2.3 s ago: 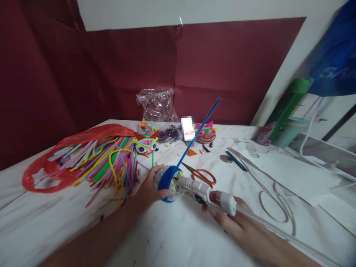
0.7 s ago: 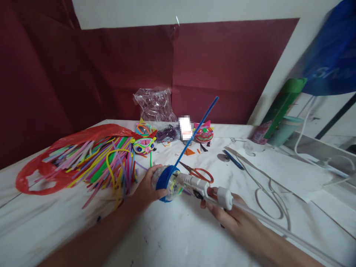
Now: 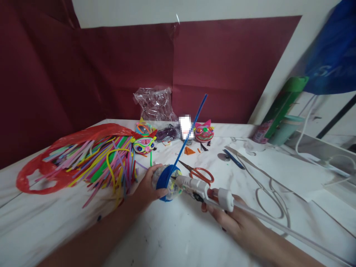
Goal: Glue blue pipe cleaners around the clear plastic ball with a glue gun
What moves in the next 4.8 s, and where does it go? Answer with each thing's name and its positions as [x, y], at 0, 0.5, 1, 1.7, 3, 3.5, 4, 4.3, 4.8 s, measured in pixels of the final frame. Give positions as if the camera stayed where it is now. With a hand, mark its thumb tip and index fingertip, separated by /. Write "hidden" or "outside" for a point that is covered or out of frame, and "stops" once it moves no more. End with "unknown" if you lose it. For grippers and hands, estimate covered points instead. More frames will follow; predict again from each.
white hot glue gun: [201, 190] [200, 192] [199, 196] [201, 189] [201, 189] [220, 167] [219, 171] [221, 168] [221, 168]
blue pipe cleaner: [189, 133] [193, 134] [194, 134] [194, 134] [192, 134] [180, 131] [175, 132] [196, 140] [212, 181]
left hand: [167, 190]/[162, 167] [167, 190]/[162, 167] [167, 189]/[163, 167] [168, 190]/[163, 167] [168, 190]/[163, 167] [165, 182]/[159, 164] [164, 182]/[158, 164] [166, 189]/[160, 166] [168, 196]/[165, 169]
right hand: [208, 203]/[206, 213] [208, 205]/[205, 214] [209, 209]/[205, 218] [211, 202]/[207, 212] [212, 204]/[207, 214] [228, 176]/[228, 176] [230, 184]/[228, 180] [209, 188]/[200, 181] [183, 186]/[182, 187]

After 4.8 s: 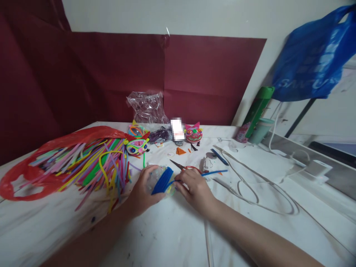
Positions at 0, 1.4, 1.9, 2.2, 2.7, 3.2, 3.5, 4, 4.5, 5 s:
blue pipe cleaner: [200, 175] [204, 179] [204, 179] [203, 180] [203, 179] [203, 180] [203, 179] [203, 179] [185, 153] [173, 150]
left hand: [162, 193]/[158, 168] [163, 194]/[161, 171] [165, 196]/[161, 171] [164, 192]/[160, 172] [163, 194]/[161, 172] [162, 187]/[161, 173] [159, 182]/[162, 172] [164, 191]/[162, 172] [158, 179]/[154, 168] [154, 173]/[150, 166]
right hand: [175, 182]/[174, 183] [174, 186]/[175, 185] [175, 186]/[176, 186] [173, 188]/[174, 188] [176, 188]/[175, 188] [176, 187]/[175, 187] [176, 186]/[176, 187] [175, 186]/[175, 188] [211, 155]/[209, 156] [219, 180]/[215, 177]

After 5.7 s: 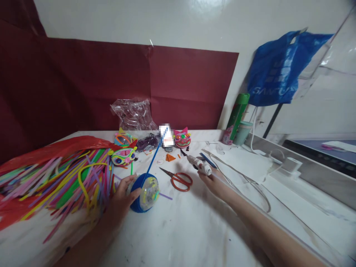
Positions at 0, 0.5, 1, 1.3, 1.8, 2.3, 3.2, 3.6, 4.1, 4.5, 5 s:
white hot glue gun: [200, 165] [185, 183] [181, 192] [180, 193] [180, 194] [180, 195] [180, 194] [179, 196] [179, 197] [180, 193] [178, 198]
blue pipe cleaner: [156, 153] [160, 153] [168, 153] [169, 155] [169, 154] stops
left hand: [140, 187]/[136, 177] [140, 189]/[135, 176] [143, 193]/[138, 177] stops
right hand: [203, 173]/[200, 175] [189, 195]/[184, 201] [185, 204]/[181, 210] [183, 206]/[180, 208] [183, 207]/[178, 208] [183, 208]/[178, 210] [184, 206]/[180, 210] [183, 209]/[178, 211] [183, 209]/[178, 211] [184, 206]/[180, 209] [184, 211]/[179, 215]

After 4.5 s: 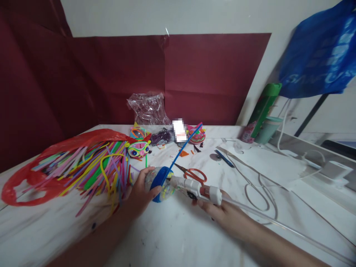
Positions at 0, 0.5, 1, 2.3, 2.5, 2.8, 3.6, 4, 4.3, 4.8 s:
white hot glue gun: [195, 188] [194, 192] [194, 192] [196, 189] [194, 190] [194, 191] [196, 186] [196, 187] [197, 185] [214, 167]
right hand: [199, 201]/[194, 203] [199, 205]/[194, 208] [199, 206]/[195, 211] [199, 203]/[194, 206] [198, 203]/[194, 207] [199, 204]/[194, 207] [201, 200]/[196, 205] [200, 201]/[196, 204] [201, 198]/[197, 203] [221, 176]/[218, 175]

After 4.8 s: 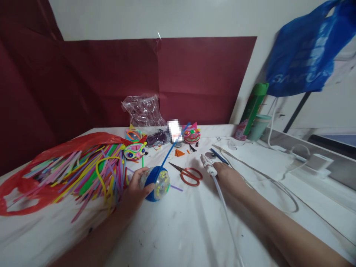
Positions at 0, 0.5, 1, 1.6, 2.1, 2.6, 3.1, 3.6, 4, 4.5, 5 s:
clear plastic ball with blue wrapping: [155, 183] [156, 184] [160, 191] [162, 194] [163, 195] [163, 196] [162, 197] [163, 198] [162, 197] stops
blue pipe cleaner: [172, 148] [174, 147] [194, 158] [203, 187] [203, 187] [203, 187] [203, 189] [203, 191] [203, 190] [197, 193] [196, 193]
left hand: [152, 183]/[147, 170] [154, 183]/[148, 170] [159, 197]/[153, 174] [162, 201]/[157, 176] [163, 202]/[159, 178] [164, 201]/[160, 177] [164, 202]/[160, 178] [165, 204]/[162, 180] [163, 202]/[160, 180] [164, 204]/[161, 180] [165, 200]/[159, 179]
right hand: [215, 174]/[213, 173] [216, 177]/[216, 175] [182, 196]/[174, 188] [174, 193]/[175, 193] [173, 195]/[176, 195] [172, 197]/[174, 197] [175, 196]/[175, 196] [174, 199]/[175, 197] [177, 197]/[177, 196] [177, 197]/[177, 197] [175, 199]/[175, 198]

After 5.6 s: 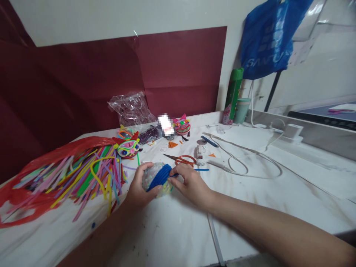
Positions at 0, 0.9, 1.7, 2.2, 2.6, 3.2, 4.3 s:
blue pipe cleaner: [187, 172] [184, 175] [185, 175] [177, 177] [178, 176] [175, 178] [171, 179]

